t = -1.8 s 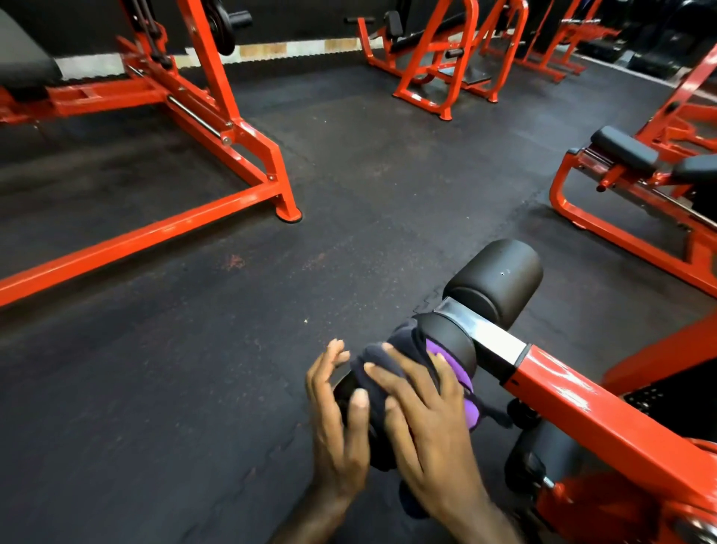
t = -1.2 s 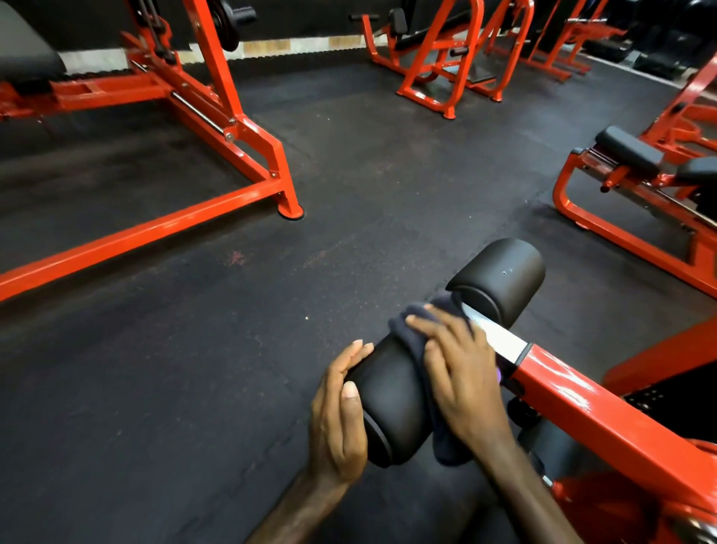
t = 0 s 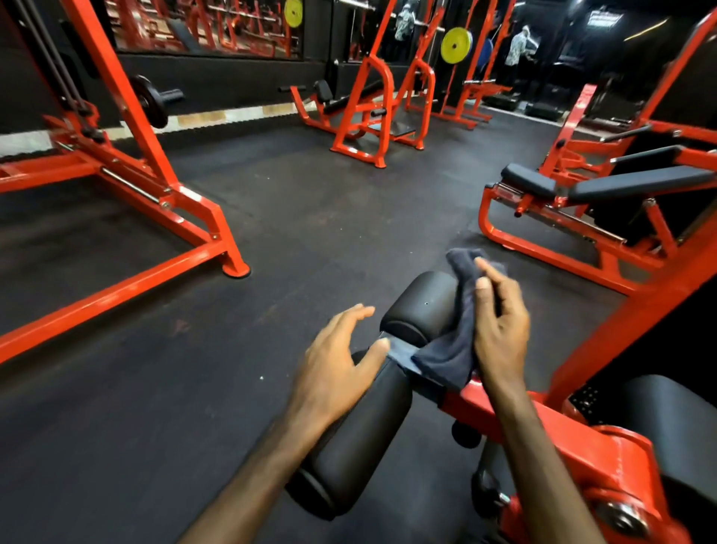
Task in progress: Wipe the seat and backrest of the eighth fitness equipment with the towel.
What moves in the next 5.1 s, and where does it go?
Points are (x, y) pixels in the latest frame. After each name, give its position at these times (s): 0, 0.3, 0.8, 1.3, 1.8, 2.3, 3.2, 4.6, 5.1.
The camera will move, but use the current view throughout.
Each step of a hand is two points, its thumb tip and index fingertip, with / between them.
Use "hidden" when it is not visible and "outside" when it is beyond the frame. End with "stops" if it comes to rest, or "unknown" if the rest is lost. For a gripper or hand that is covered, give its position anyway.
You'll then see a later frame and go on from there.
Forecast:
dark gray and purple towel: (462, 325) (433, 308) (442, 301) (452, 302) (452, 301) (443, 295) (437, 300) (444, 292) (448, 294)
left hand: (388, 339)/(375, 304) (428, 340)/(397, 291) (426, 338)/(399, 296) (431, 339)/(414, 293) (439, 347)/(398, 315) (430, 330)/(402, 326) (430, 322)/(411, 326) (440, 343)/(404, 304) (437, 343)/(399, 314)
right hand: (483, 281)/(479, 264) (415, 297)/(408, 287) (430, 281)/(434, 270) (440, 271)/(442, 262) (437, 274)/(441, 264) (417, 282)/(412, 273) (423, 286)/(415, 277) (432, 272)/(425, 266) (432, 272)/(432, 262)

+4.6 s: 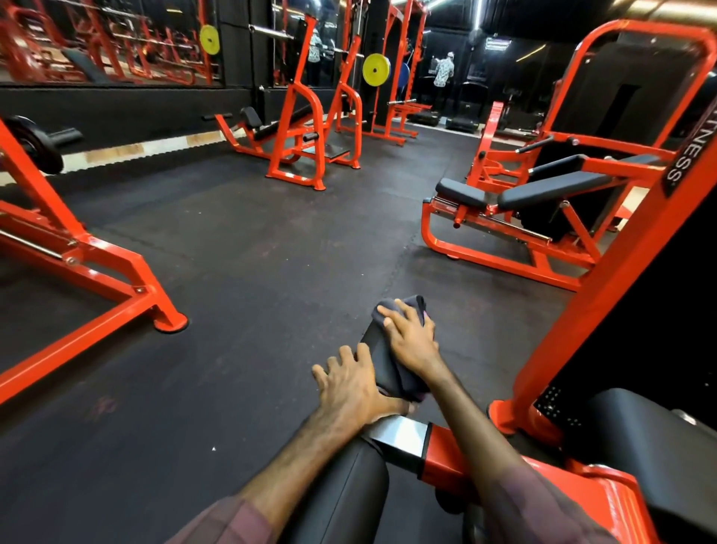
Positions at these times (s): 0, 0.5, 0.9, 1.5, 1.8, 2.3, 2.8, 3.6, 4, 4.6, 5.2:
dark gray and purple towel: (403, 337) (408, 337) (443, 375) outside hidden hidden hidden hidden hidden hidden hidden
left hand: (409, 403)/(362, 358) (405, 405)/(359, 369) (435, 401)/(406, 323) outside unknown
right hand: (387, 317)/(379, 309) (388, 315)/(386, 303) (438, 356)/(428, 340) outside unknown

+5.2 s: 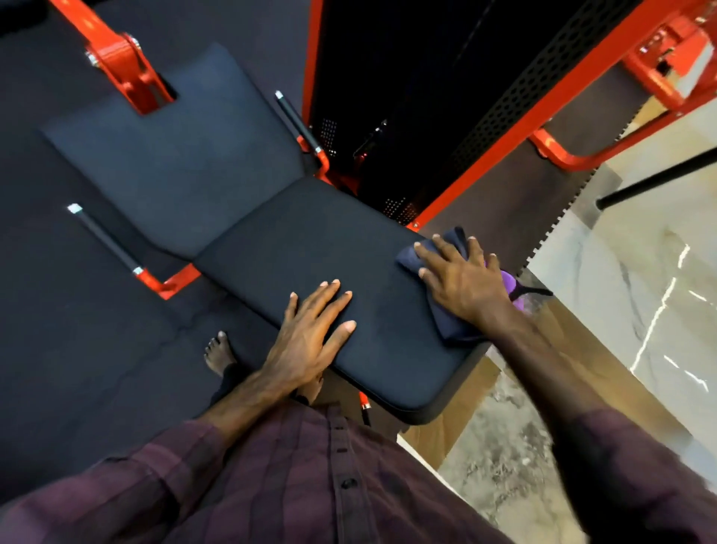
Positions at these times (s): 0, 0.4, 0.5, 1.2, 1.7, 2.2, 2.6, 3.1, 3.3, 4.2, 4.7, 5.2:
dark gray and purple towel: (457, 284) (441, 280) (420, 304) (395, 312) (365, 334) (398, 304) (422, 274) (400, 258) (409, 254) (354, 270) (343, 289) (325, 282)
left hand: (347, 321)/(344, 291) (336, 318)/(326, 289) (334, 317)/(323, 289) (291, 314)/(278, 294) (285, 301)/(272, 286) (289, 287)/(272, 273) (288, 283)/(271, 269) (288, 277)/(269, 264) (285, 276)/(267, 264) (275, 275)/(265, 259) (267, 274)/(259, 259) (254, 269)/(247, 256)
right hand: (418, 272)/(417, 248) (389, 283)/(387, 256) (369, 303)/(360, 275) (340, 325)/(329, 295) (325, 360)/(309, 337) (356, 302)/(347, 279) (379, 272)/(373, 248) (361, 261)/(355, 239) (376, 251)/(370, 232) (318, 284)/(308, 264) (313, 301)/(297, 283) (289, 292)/(278, 271)

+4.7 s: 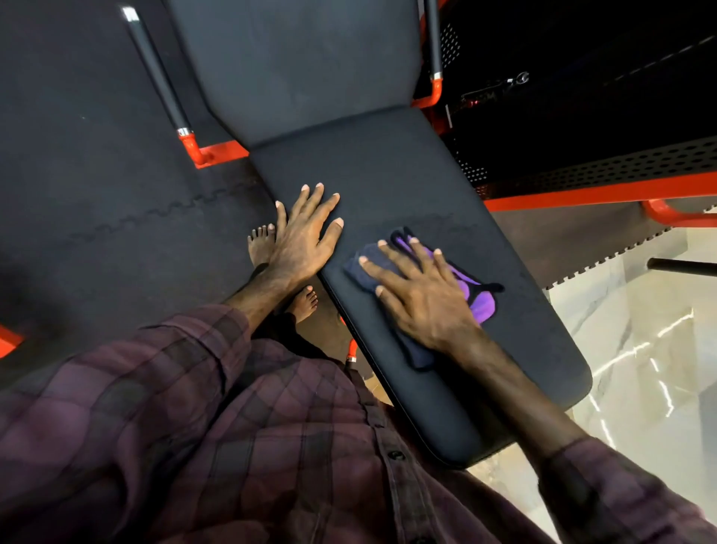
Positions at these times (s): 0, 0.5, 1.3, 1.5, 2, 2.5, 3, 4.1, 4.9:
dark gray and purple towel: (420, 292) (399, 268) (451, 254) (468, 277) (475, 229) (444, 215) (417, 235) (367, 240) (437, 227)
left hand: (335, 220)/(331, 195) (321, 205)/(317, 183) (331, 196)/(315, 174) (332, 194)/(313, 173) (331, 187)/(312, 166) (332, 186)/(312, 163) (328, 184)/(311, 162) (304, 171)/(296, 155) (314, 160)/(299, 147)
right hand: (382, 289)/(369, 256) (357, 260)/(352, 228) (409, 248)/(407, 217) (441, 259)/(434, 226) (442, 213)/(447, 187) (411, 213)/(408, 184) (386, 234)/(375, 205) (337, 245)/(319, 217) (413, 219)/(407, 189)

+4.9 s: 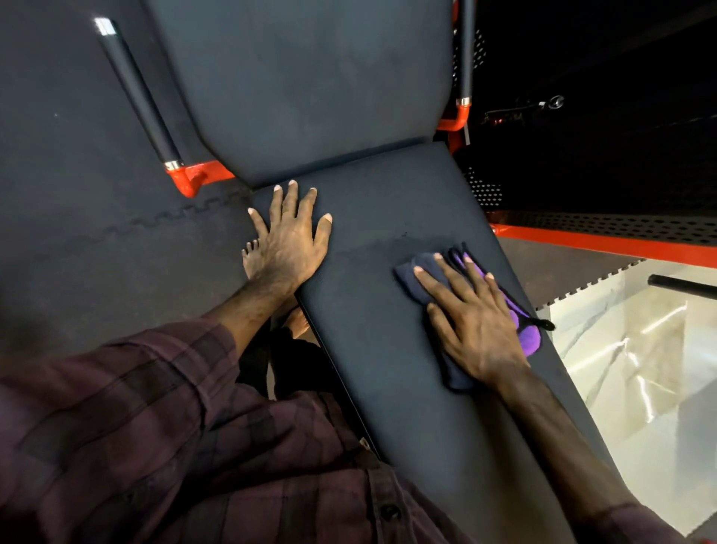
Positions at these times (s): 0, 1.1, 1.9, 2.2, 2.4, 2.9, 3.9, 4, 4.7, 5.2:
dark gray and purple towel: (468, 314) (448, 250) (415, 263) (396, 252) (405, 246) (367, 254) (325, 240) (332, 221) (365, 224) (403, 192)
left hand: (326, 215)/(307, 192) (325, 216)/(307, 191) (314, 211)/(304, 187) (302, 209)/(291, 186) (295, 209)/(282, 187) (287, 210)/(277, 190) (254, 190)/(261, 189) (256, 189)/(261, 187) (280, 182)/(283, 183) (308, 180)/(303, 172)
right hand: (440, 301)/(434, 262) (419, 244)/(408, 213) (383, 265)/(366, 235) (364, 257)/(346, 226) (368, 240)/(355, 208) (327, 254)/(316, 221) (298, 248)/(279, 218) (296, 218)/(288, 187) (335, 223)/(326, 192) (368, 183)/(364, 156)

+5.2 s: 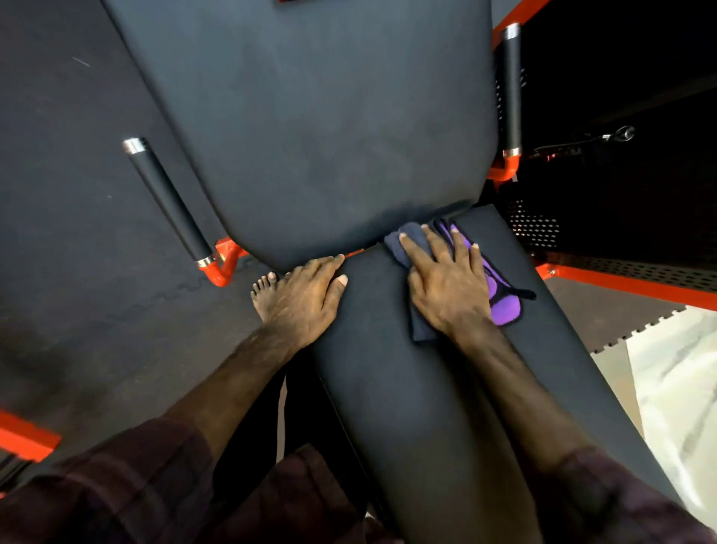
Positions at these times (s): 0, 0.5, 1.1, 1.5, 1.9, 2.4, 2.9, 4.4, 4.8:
dark gray and purple towel: (451, 278) (448, 275) (506, 290) (530, 282) (525, 274) (555, 326) (605, 409) outside outside
left hand: (343, 274)/(337, 257) (367, 270)/(361, 247) (402, 261)/(396, 234) (427, 266)/(422, 234) (471, 269)/(474, 236) (519, 292)/(531, 263) (552, 329)/(566, 299) outside/(711, 534) outside
right hand: (410, 272)/(404, 238) (410, 272)/(399, 239) (474, 284)/(461, 250) (507, 257)/(508, 227) (522, 245)/(524, 224) (558, 292)/(561, 273) (609, 354)/(609, 334) outside outside

